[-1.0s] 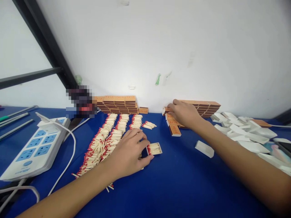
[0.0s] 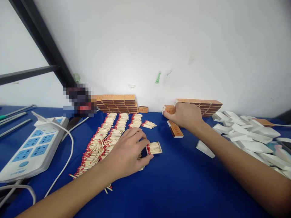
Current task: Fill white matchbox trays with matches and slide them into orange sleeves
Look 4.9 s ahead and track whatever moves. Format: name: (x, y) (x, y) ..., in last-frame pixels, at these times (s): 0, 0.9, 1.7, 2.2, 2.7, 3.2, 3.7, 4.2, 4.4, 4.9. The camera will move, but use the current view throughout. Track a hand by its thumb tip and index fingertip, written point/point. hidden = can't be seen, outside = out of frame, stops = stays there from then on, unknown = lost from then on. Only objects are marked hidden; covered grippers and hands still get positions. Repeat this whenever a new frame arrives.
white tray filled with matches: (154, 148) (155, 149) (154, 150) (148, 134) (149, 132) (150, 133) (148, 138) (146, 143) (144, 138) hidden
orange matchbox sleeve: (143, 110) (143, 110) (143, 110) (158, 118) (162, 130) (162, 130) (151, 145) (150, 140) (150, 138) (168, 102)
left hand: (152, 155)/(150, 147) (152, 155)/(150, 147) (152, 156)/(150, 149) (147, 140)/(144, 135) (147, 139)/(145, 130) (150, 142)/(149, 132) (157, 155)/(151, 136) (154, 145)/(152, 138) (149, 141)/(150, 128) (150, 141)/(148, 128)
right hand: (165, 111)/(176, 112) (166, 118)/(179, 119) (144, 112)/(148, 107) (160, 118)/(161, 116) (165, 125)/(160, 125) (163, 123)/(159, 125) (156, 137)/(143, 129) (155, 141)/(144, 132) (154, 144)/(148, 135) (170, 106)/(167, 102)

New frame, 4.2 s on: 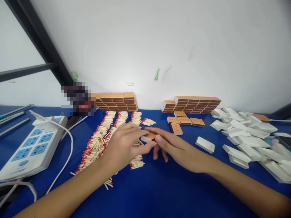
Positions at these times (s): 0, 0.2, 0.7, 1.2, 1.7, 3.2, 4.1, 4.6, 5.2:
orange matchbox sleeve: (150, 137) (149, 135) (167, 100) (168, 101) (171, 101) stops
closed orange matchbox: (173, 120) (173, 120) (173, 120) (173, 120) (173, 120) (173, 120) (173, 120) (173, 120) (165, 119)
orange matchbox sleeve: (185, 121) (185, 121) (185, 121) (185, 121) (185, 121) (185, 121) (180, 113) (172, 110) (165, 132)
left hand: (154, 142)/(151, 135) (148, 138)/(149, 126) (149, 138)/(147, 125) (148, 140)/(150, 131) (149, 142)/(150, 135) (151, 145)/(153, 139) (152, 147)/(153, 142) stops
right hand: (154, 137)/(143, 130) (153, 141)/(147, 132) (168, 103)/(166, 100) (173, 104)/(164, 101) (174, 114)/(169, 113) (184, 122)/(184, 117) (179, 116)/(184, 112) (174, 114)/(176, 109) (165, 121)/(163, 116)

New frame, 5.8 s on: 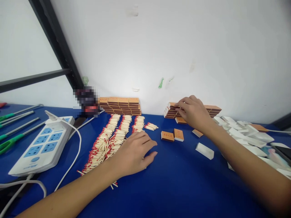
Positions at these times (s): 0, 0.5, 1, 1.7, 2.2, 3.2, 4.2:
orange matchbox sleeve: (179, 135) (179, 135) (179, 135) (190, 125) (186, 123) (190, 126) (187, 123)
orange matchbox sleeve: (167, 136) (167, 131) (165, 122) stops
left hand: (156, 153)/(157, 147) (156, 152)/(156, 150) (156, 153)/(156, 151) (156, 154)/(156, 152) (156, 153)/(156, 152) (170, 115)/(165, 110) (170, 112)/(165, 108)
right hand: (176, 108)/(174, 109) (168, 135)/(163, 127) (187, 140)/(173, 131) (186, 127)/(186, 122) (179, 123)/(181, 122) (185, 126)/(186, 123) (188, 126)/(188, 122)

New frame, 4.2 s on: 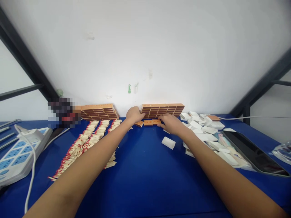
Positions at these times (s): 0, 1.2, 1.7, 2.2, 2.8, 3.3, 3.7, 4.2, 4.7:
orange matchbox sleeve: (157, 122) hidden hidden hidden (146, 120) stops
orange matchbox sleeve: (148, 122) (148, 122) (148, 122) (148, 122) (148, 122) (148, 122) (137, 122) (133, 149) (145, 166)
empty white matchbox tray: (169, 143) (169, 143) (169, 143) (169, 143) (169, 143) (169, 143) (169, 143) (160, 140) (151, 137)
left hand: (143, 114)/(140, 111) (145, 113)/(142, 111) (146, 111)/(143, 110) (146, 110)/(142, 109) (130, 139)/(131, 139) (129, 144)/(130, 144) (130, 146)/(130, 147) (132, 156)/(131, 142) (144, 180)/(138, 161)

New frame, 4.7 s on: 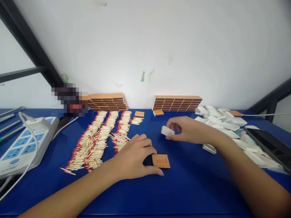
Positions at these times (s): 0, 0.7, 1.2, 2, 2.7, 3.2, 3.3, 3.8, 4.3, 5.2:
empty white matchbox tray: (167, 131) (141, 142) (139, 144) (142, 146) (145, 148) (145, 145) stops
small bunch of red-tipped matches: (137, 121) (137, 122) (137, 124) (144, 129) (148, 130) stops
single red-tipped match: hidden hidden hidden hidden hidden (151, 134) (153, 135) (155, 139) (155, 141) (152, 138)
left hand: (164, 178)/(155, 156) (139, 148)/(138, 140) (138, 149)/(137, 142) (140, 151)/(139, 144) (143, 154)/(141, 146) (143, 150)/(141, 144) stops
right hand: (167, 139)/(169, 134) (134, 124)/(140, 119) (140, 127)/(143, 125) (144, 131)/(142, 128) (153, 135)/(154, 136) (156, 134)/(157, 136) (157, 134)/(159, 137) (160, 135)/(162, 137) (159, 138)/(160, 140) (155, 137)/(157, 140)

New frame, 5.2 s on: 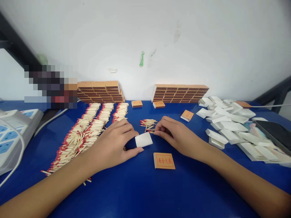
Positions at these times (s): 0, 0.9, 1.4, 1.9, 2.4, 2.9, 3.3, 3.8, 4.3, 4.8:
empty white matchbox tray: (144, 140) (141, 145) stops
single red-tipped match: (152, 133) (154, 138) (149, 137) (151, 130) (151, 130) (152, 135) (157, 140) (158, 138) (155, 135) (156, 135)
left hand: (142, 147)/(139, 139) (139, 152)/(132, 147) (141, 153)/(133, 147) (141, 153)/(135, 145) (141, 152)/(136, 144) (141, 152)/(135, 145) (141, 152)/(134, 147) (141, 152)/(136, 145) stops
right hand: (155, 131)/(157, 134) (154, 133)/(157, 137) (152, 134)/(150, 135) (152, 133)/(152, 133) (151, 132)/(150, 133) (155, 132)/(160, 136) (162, 134)/(151, 143) (161, 133)/(154, 138) (159, 133)/(161, 136) (160, 133)/(162, 135)

